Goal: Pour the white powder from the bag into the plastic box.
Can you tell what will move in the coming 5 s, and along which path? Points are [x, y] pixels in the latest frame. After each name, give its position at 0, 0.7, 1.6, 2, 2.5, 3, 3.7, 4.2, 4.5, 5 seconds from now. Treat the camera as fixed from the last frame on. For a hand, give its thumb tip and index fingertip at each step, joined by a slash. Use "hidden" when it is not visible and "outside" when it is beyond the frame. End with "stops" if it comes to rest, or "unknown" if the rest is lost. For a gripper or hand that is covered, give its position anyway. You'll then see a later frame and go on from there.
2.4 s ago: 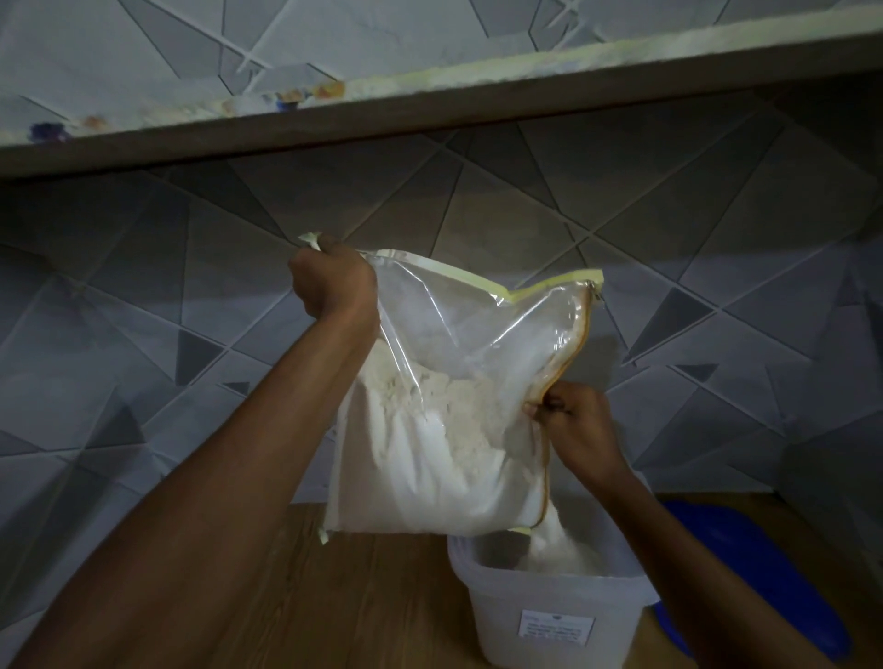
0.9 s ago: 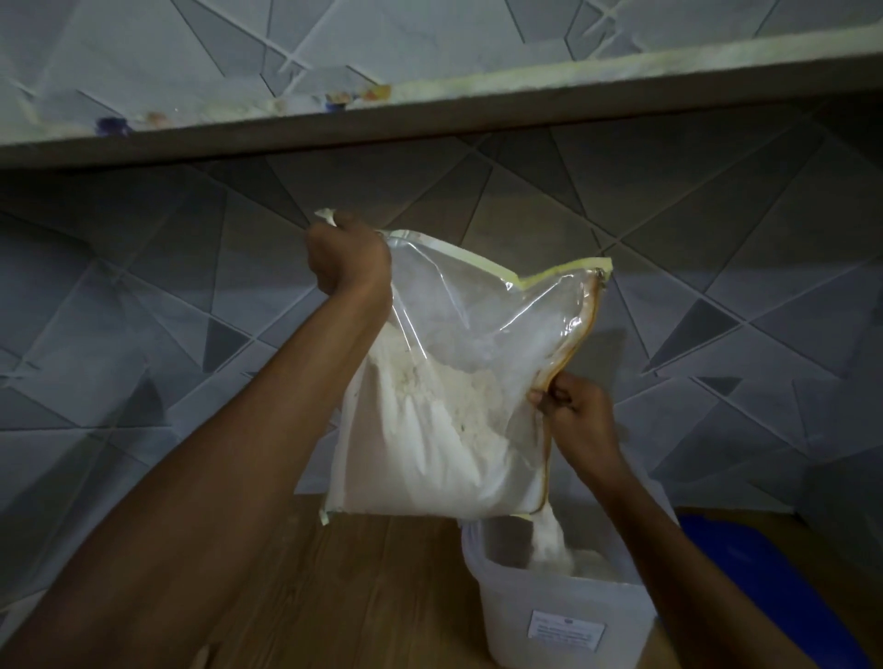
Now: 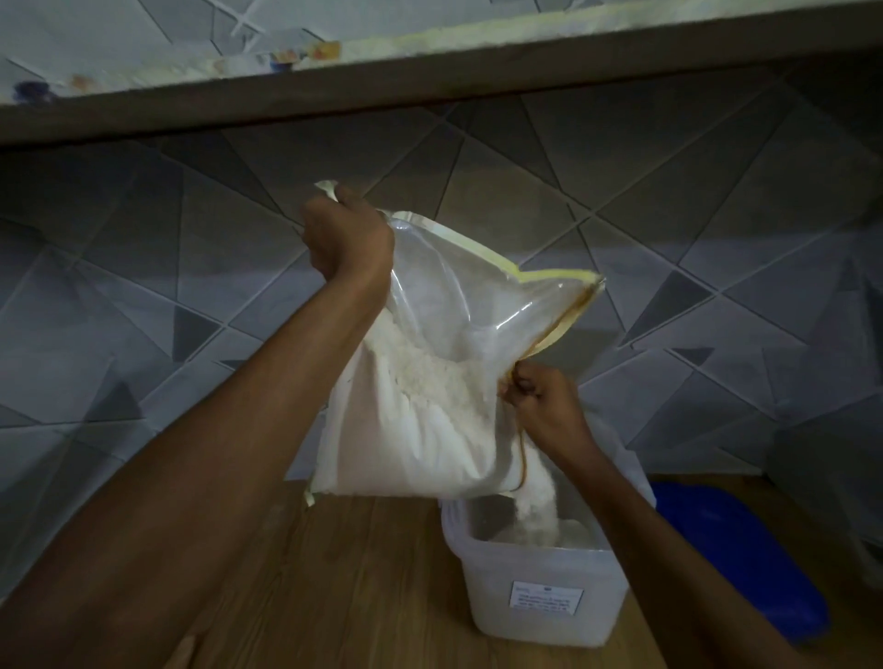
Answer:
left hand: [331, 185]/[331, 197] [370, 185]/[375, 195] [334, 174]/[336, 183] [336, 184]/[339, 195] [325, 180]/[329, 186] [343, 180]/[348, 189] [336, 184]/[343, 190] [329, 168]/[342, 177] [320, 182]/[332, 190] [314, 186]/[321, 200]
right hand: [507, 387]/[525, 399] [523, 394]/[522, 403] [518, 388]/[523, 404] [516, 389]/[530, 409] [520, 378]/[527, 396] [521, 386]/[532, 402] [515, 386]/[520, 398] [501, 390]/[508, 402] [509, 390]/[523, 406] [521, 401]/[528, 399]

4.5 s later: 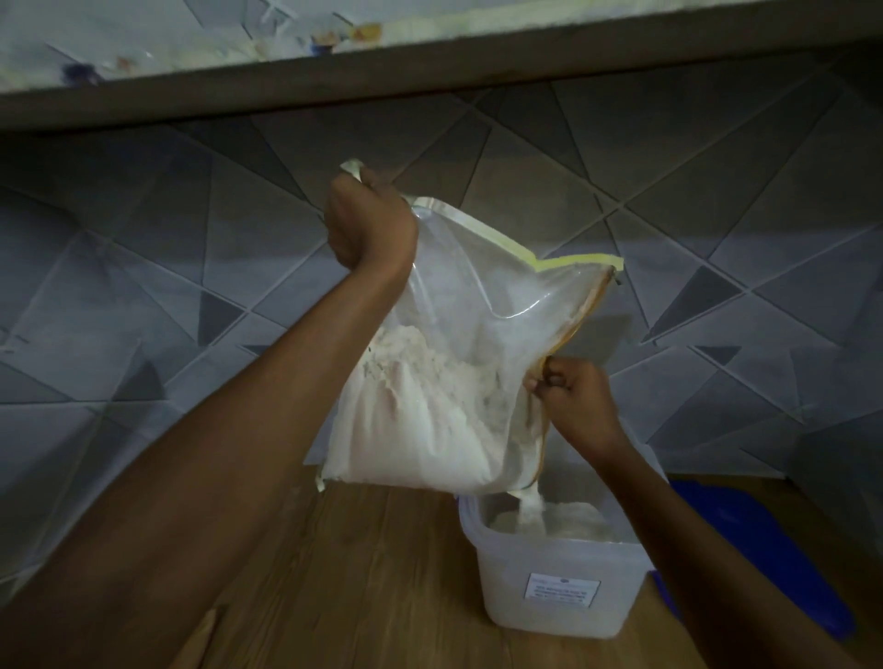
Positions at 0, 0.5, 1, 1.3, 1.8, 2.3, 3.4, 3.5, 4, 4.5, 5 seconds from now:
clear plastic zipper bag with yellow trim: [450, 349] [459, 356] [460, 360] [448, 359] [440, 356] [424, 348] [472, 344] [475, 339] [496, 339] [504, 341] [507, 347]
left hand: [353, 169]/[362, 178] [346, 173]/[352, 187] [346, 170]/[358, 190] [345, 168]/[358, 195] [325, 163]/[348, 203] [277, 418]/[304, 431] [326, 421]/[357, 399] [328, 416]/[357, 394] [330, 412]/[360, 388] [328, 401]/[361, 388] [330, 401]/[356, 393]
right hand: [531, 383]/[545, 399] [544, 394]/[550, 392] [496, 253]/[529, 195] [411, 252]/[439, 249] [409, 221]/[429, 248] [384, 215]/[411, 245] [468, 205]/[475, 236] [482, 204]/[490, 238] [507, 210]/[522, 243] [515, 212]/[532, 245] [526, 213]/[559, 245]

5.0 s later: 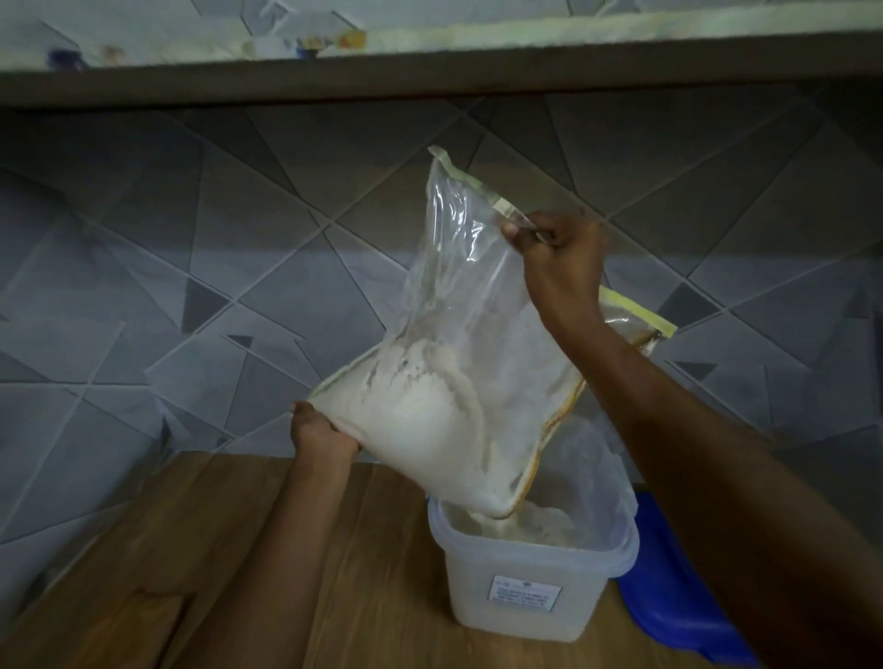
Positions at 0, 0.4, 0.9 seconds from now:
right hand: [504, 223]/[533, 257] [522, 230]/[543, 267] [525, 224]/[542, 259]

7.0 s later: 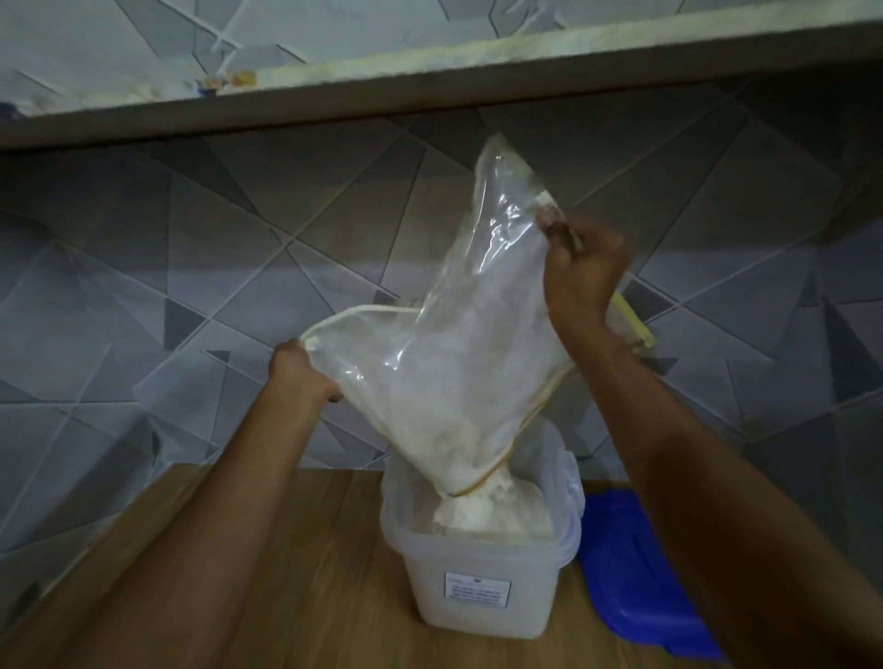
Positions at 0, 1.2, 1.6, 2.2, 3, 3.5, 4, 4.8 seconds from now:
clear plastic zipper bag with yellow trim: [472, 335] [482, 332] [473, 328] [462, 316] [456, 301] [459, 305] [481, 292] [468, 298]
right hand: [559, 222]/[558, 207] [572, 224]/[566, 218] [556, 209]/[548, 209] [543, 190]/[534, 193] [533, 190]/[529, 191] [547, 190]/[543, 193] [581, 183]/[582, 191] [551, 181]/[558, 199]

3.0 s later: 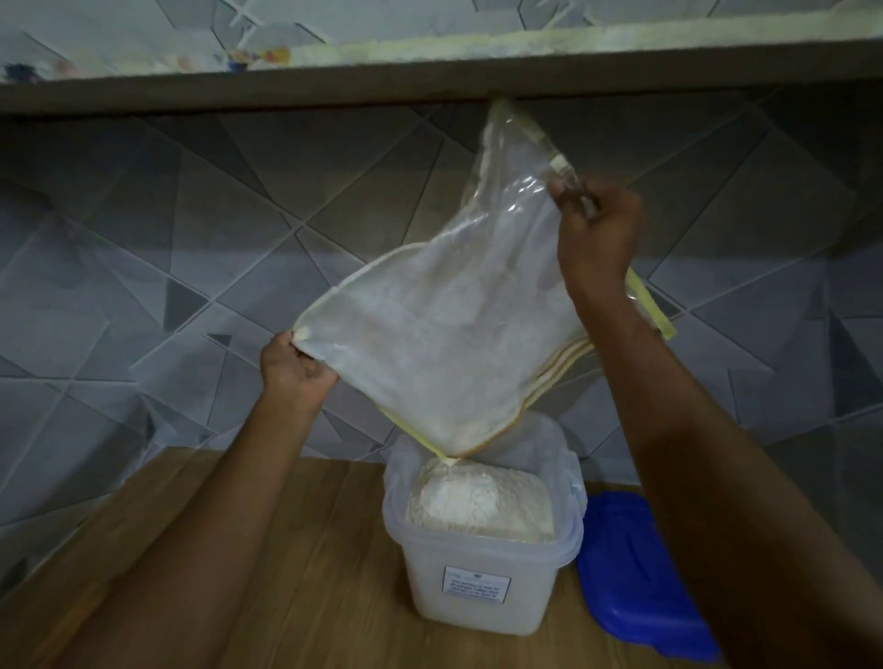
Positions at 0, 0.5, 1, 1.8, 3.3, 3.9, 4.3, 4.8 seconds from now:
clear plastic zipper bag with yellow trim: [472, 297] [476, 300] [499, 289] [485, 294] [471, 278] [457, 279] [458, 281] [446, 287]
left hand: [301, 332]/[321, 316] [308, 322]/[323, 315] [310, 310]/[326, 310] [320, 322]/[328, 323] [310, 313]/[312, 322] [293, 317]/[295, 321] [293, 323]/[299, 326] [290, 327]/[293, 329]
right hand: [560, 188]/[554, 189] [574, 188]/[569, 192] [608, 184]/[609, 192] [579, 179]/[585, 199] [561, 180]/[563, 189] [555, 179]/[557, 182] [556, 176]/[553, 177] [544, 180]/[543, 182]

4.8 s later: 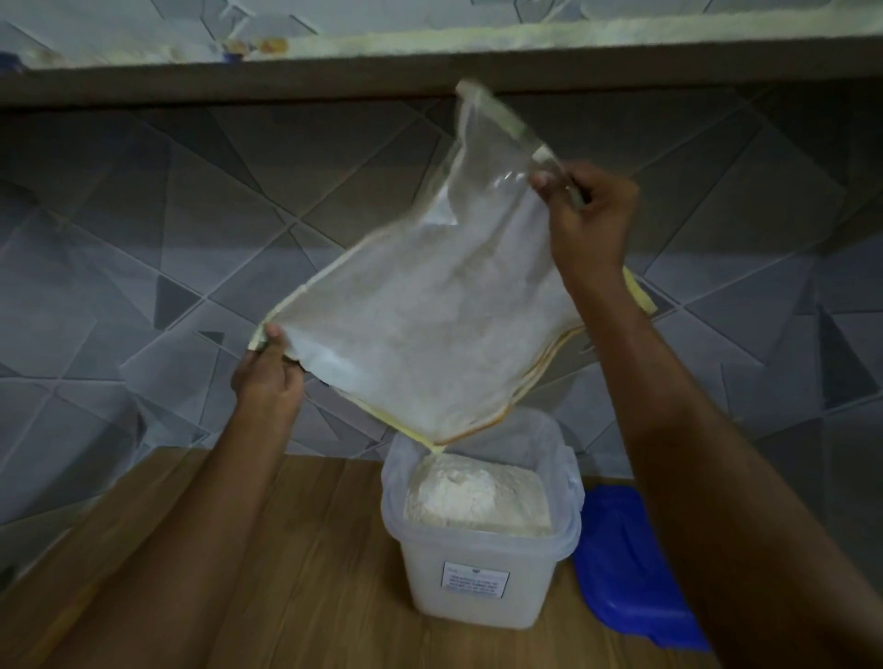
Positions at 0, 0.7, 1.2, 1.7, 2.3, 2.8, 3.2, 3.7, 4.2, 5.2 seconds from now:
clear plastic zipper bag with yellow trim: [444, 283] [437, 283] [438, 276] [442, 297] [431, 270] [397, 299] [383, 313] [359, 359] [286, 457] [253, 540]
left hand: [286, 324]/[289, 326] [294, 322]/[303, 329] [291, 322]/[301, 327] [283, 325]/[295, 330] [316, 309]/[229, 275] [343, 267]/[314, 256] [282, 248]/[280, 257] [235, 295]/[234, 314] [170, 454]/[176, 461] [188, 564]/[180, 578]
right hand: [543, 175]/[542, 176] [530, 170]/[530, 168] [526, 171]/[524, 166] [514, 175]/[513, 170] [458, 136]/[454, 138] [377, 160]/[369, 153] [467, 271]/[480, 246] [447, 330]/[471, 310] [349, 372]/[365, 334] [305, 458]/[304, 441]

